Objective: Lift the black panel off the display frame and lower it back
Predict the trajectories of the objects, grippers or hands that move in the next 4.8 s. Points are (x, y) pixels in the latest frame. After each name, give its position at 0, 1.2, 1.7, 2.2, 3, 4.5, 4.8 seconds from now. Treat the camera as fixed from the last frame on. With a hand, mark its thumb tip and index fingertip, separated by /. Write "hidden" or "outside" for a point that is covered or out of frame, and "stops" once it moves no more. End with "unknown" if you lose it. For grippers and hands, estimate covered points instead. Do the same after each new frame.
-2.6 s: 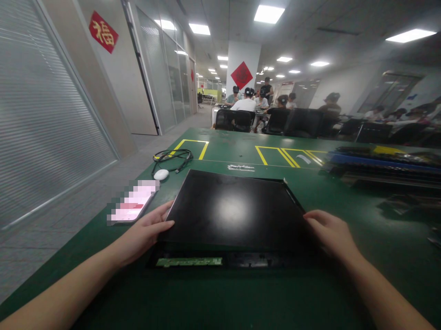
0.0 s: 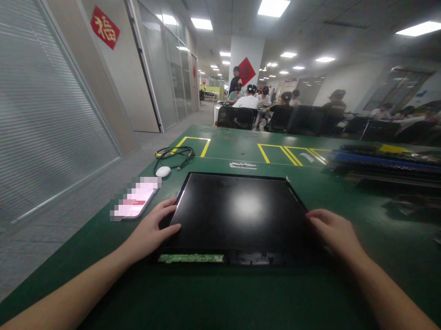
left hand: (180, 222)/(182, 208) (178, 222)/(180, 209) (174, 239)/(182, 217) (169, 249)/(182, 228) (168, 249)/(181, 241) (168, 205)/(175, 196) (174, 205)/(172, 197)
right hand: (311, 217)/(306, 218) (311, 217)/(306, 218) (310, 216)/(304, 212) (304, 219)/(295, 214) (302, 219)/(295, 217) (306, 219)/(299, 214) (306, 219)/(299, 214)

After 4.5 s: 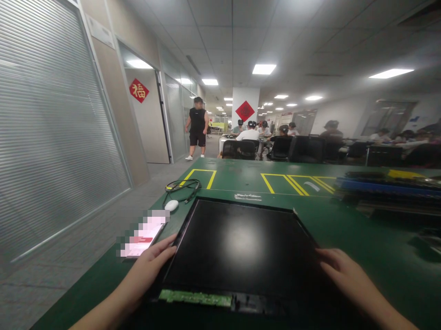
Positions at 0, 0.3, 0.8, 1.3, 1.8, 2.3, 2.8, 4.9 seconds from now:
black flat display panel: (247, 245) (246, 245) (248, 243) (246, 246) (245, 242) (248, 230) (266, 247) (346, 227)
left hand: (176, 243)/(183, 232) (181, 242)/(180, 233) (186, 245)/(184, 233) (178, 253)/(188, 241) (179, 255)/(189, 232) (174, 250)/(183, 225) (176, 244)/(188, 235) unknown
right hand: (322, 259)/(314, 253) (322, 259)/(315, 253) (323, 259)/(315, 253) (322, 260)/(315, 253) (322, 258)/(314, 248) (329, 247)/(320, 241) (351, 252)/(349, 258) (366, 254)/(381, 257)

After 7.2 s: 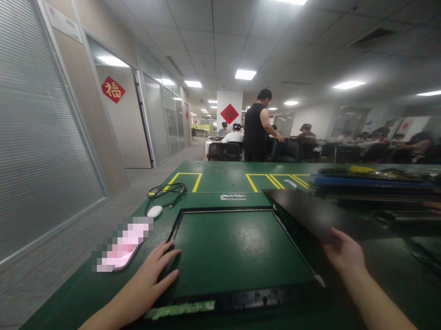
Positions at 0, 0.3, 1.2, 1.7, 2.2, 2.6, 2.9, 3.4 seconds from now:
black flat display panel: (314, 213) (301, 206) (228, 232) (219, 232) (227, 235) (228, 236) (228, 237) (229, 240)
left hand: (173, 269)/(180, 251) (171, 256)/(176, 243) (150, 246)/(157, 224) (151, 241)/(159, 222) (162, 249)/(171, 229) (165, 249)/(174, 232) (167, 251)/(175, 235) (167, 257)/(173, 245)
right hand: (328, 231)/(333, 228) (323, 227)/(326, 224) (295, 238)/(287, 235) (295, 237)/(292, 232) (300, 236)/(299, 237) (300, 237)/(300, 238) (299, 239)/(297, 244) (298, 242)/(296, 246)

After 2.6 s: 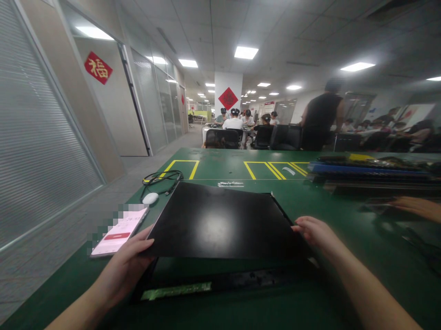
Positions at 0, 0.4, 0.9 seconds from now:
left hand: (159, 235)/(169, 218) (162, 237)/(170, 222) (162, 243)/(169, 231)
right hand: (296, 222)/(296, 223) (295, 225)/(293, 229) (294, 228)/(291, 231)

